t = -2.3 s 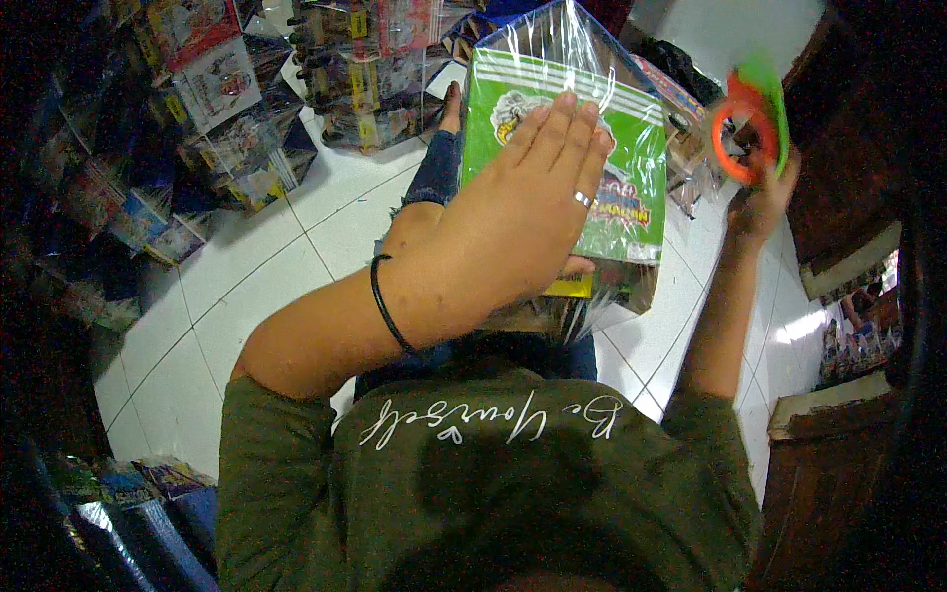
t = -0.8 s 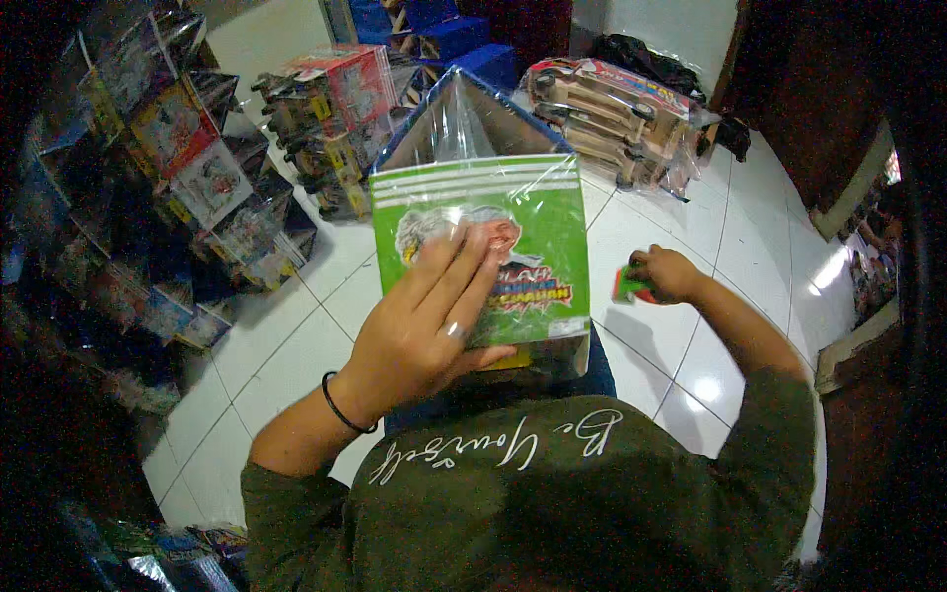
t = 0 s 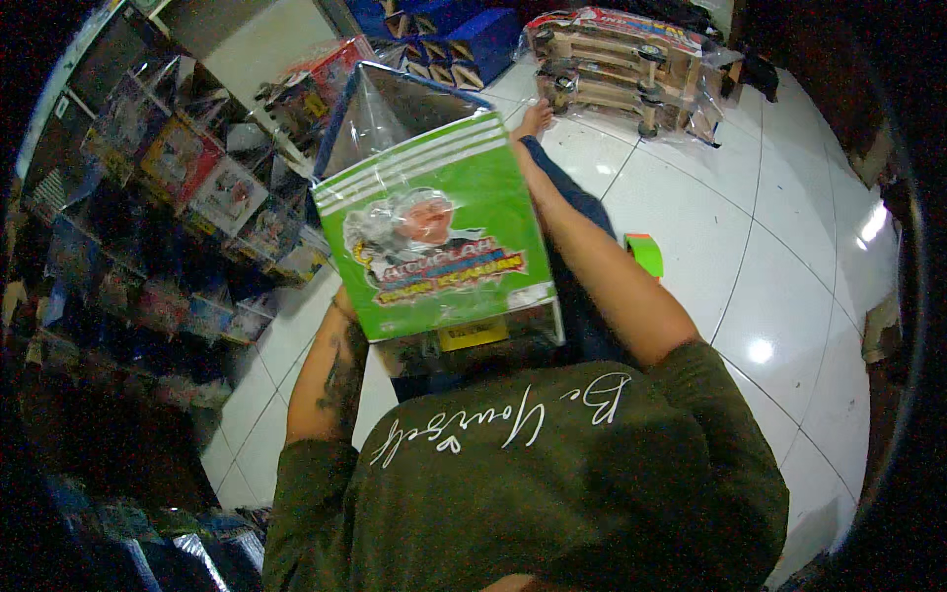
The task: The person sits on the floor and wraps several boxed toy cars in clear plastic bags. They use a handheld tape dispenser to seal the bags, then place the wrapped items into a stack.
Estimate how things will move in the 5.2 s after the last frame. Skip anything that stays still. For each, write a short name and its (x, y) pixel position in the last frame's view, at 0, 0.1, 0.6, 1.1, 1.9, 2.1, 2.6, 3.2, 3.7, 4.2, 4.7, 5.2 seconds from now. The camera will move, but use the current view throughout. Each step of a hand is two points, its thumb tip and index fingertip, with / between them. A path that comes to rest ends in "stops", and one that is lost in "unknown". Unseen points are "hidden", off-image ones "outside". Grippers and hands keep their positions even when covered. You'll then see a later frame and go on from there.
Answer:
green and blue toy truck in clear plastic bag: (436, 229) (464, 251) (397, 136) (428, 244) (388, 257) (379, 257) (348, 253) (323, 257) (329, 260) (319, 259) (323, 261) (327, 266)
left hand: (369, 205)/(423, 209) (388, 193)/(439, 192) (449, 173)/(363, 138) (563, 304)/(542, 237) (313, 286)/(309, 289) (320, 295)/(313, 294) (310, 263)/(309, 262) (292, 230)/(291, 229) (294, 216)/(310, 220) (284, 217)/(300, 218) (293, 236)/(288, 233) (297, 217)/(310, 218)
right hand: (498, 130)/(468, 156) (505, 139)/(484, 173) (432, 42)/(423, 69) (386, 174)/(397, 182) (347, 219)/(333, 204) (313, 210)/(304, 201) (318, 202)/(327, 188) (305, 208)/(302, 198) (324, 211)/(290, 206) (312, 213)/(301, 197) (319, 195)/(310, 187) (331, 202)/(306, 200)

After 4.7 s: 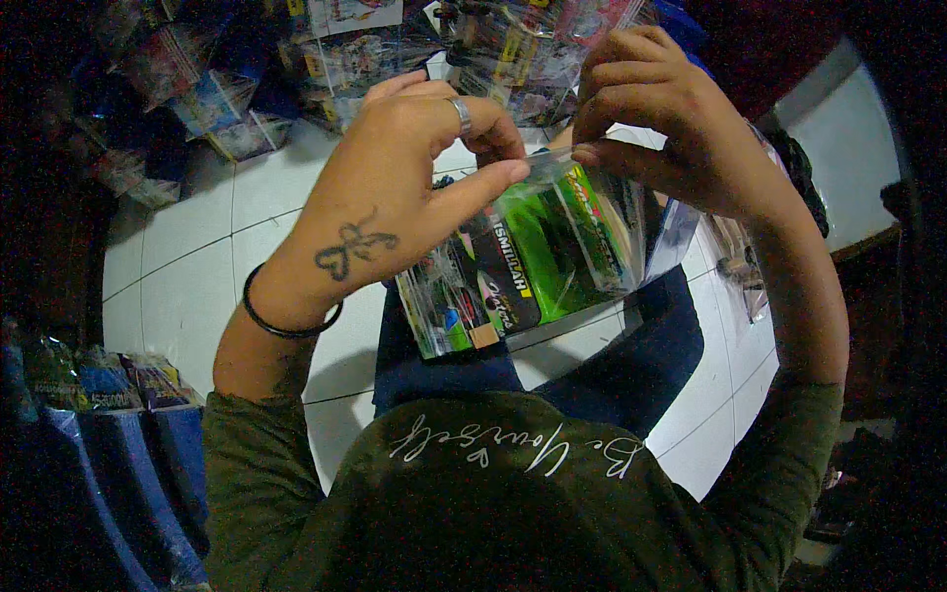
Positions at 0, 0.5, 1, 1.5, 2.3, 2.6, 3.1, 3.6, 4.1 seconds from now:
green and blue toy truck in clear plastic bag: (536, 255) (526, 257) (537, 256) (530, 256) (518, 215) (507, 246) (516, 298) (589, 299) (596, 291)
left hand: (526, 180)/(509, 159) (549, 156)/(537, 158) (523, 188)/(520, 171) (520, 181)/(506, 173) (476, 218)/(471, 200) (485, 219)/(485, 174) (537, 227)/(527, 211) (487, 235)/(483, 225) (466, 209)/(467, 197)
right hand: (595, 161)/(605, 145) (593, 179)/(582, 151) (606, 178)/(598, 156) (565, 171)/(568, 145) (581, 197)/(562, 155) (610, 218)/(605, 186) (578, 225)/(573, 207) (555, 244)/(551, 216) (512, 212)/(519, 194)

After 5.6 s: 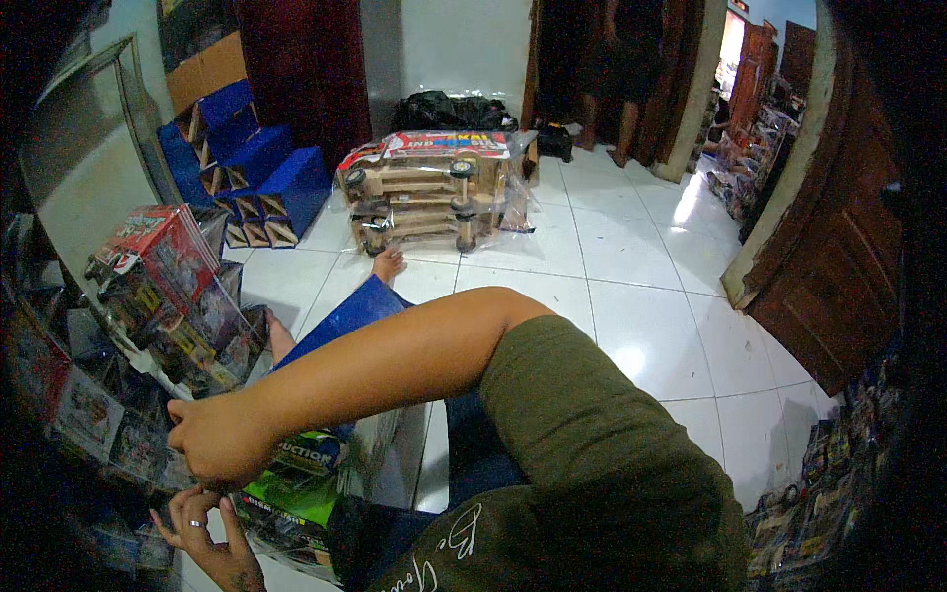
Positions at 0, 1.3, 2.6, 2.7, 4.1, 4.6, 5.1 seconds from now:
green and blue toy truck in clear plastic bag: (329, 437) (281, 499) (280, 499) (278, 499) (285, 496) (280, 496) (282, 458)
left hand: (220, 505)/(193, 484) (252, 547)/(241, 550) (259, 544)/(247, 540) (257, 546)/(242, 542) (275, 524)/(267, 525) (288, 543)/(278, 542) (333, 534)/(267, 509)
right hand: (230, 480)/(228, 467) (264, 466)/(251, 461) (270, 447)/(256, 443) (271, 445)/(257, 442) (283, 440)/(248, 452) (322, 522)/(303, 512) (325, 513)/(298, 505)

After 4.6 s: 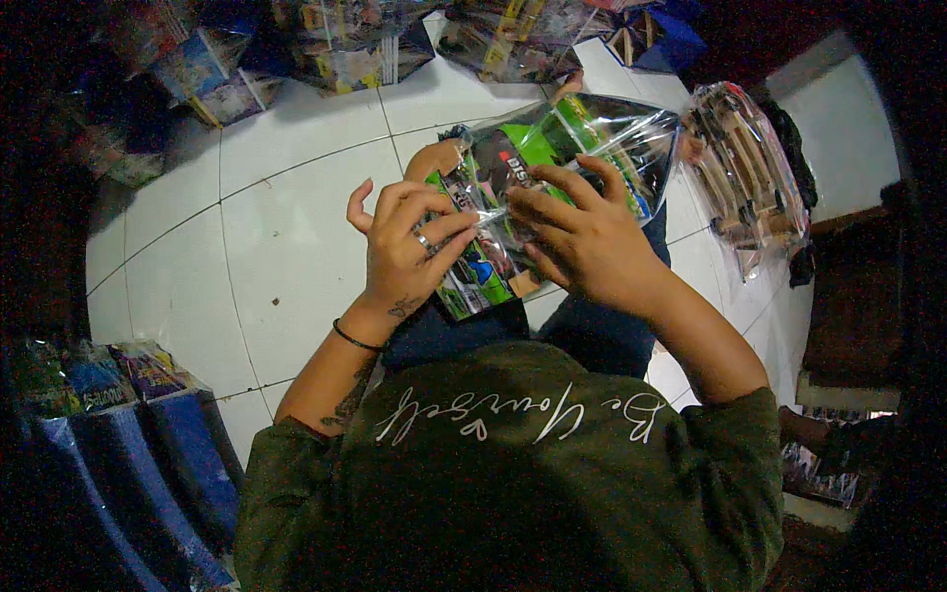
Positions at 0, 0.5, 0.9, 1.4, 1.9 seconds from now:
green and blue toy truck in clear plastic bag: (545, 192) (584, 176) (580, 193) (570, 220) (572, 217)
green and orange tape dispenser: (687, 329) (687, 329) (658, 315) (671, 160) (543, 119)
left hand: (475, 228)/(474, 218) (526, 272)/(527, 187) (550, 299)/(559, 210) (561, 314)/(574, 233) (569, 306)/(579, 233)
right hand: (537, 253)/(530, 226) (541, 250)/(539, 217) (654, 316)/(679, 317) (703, 155)/(710, 99) (513, 122)/(514, 90)

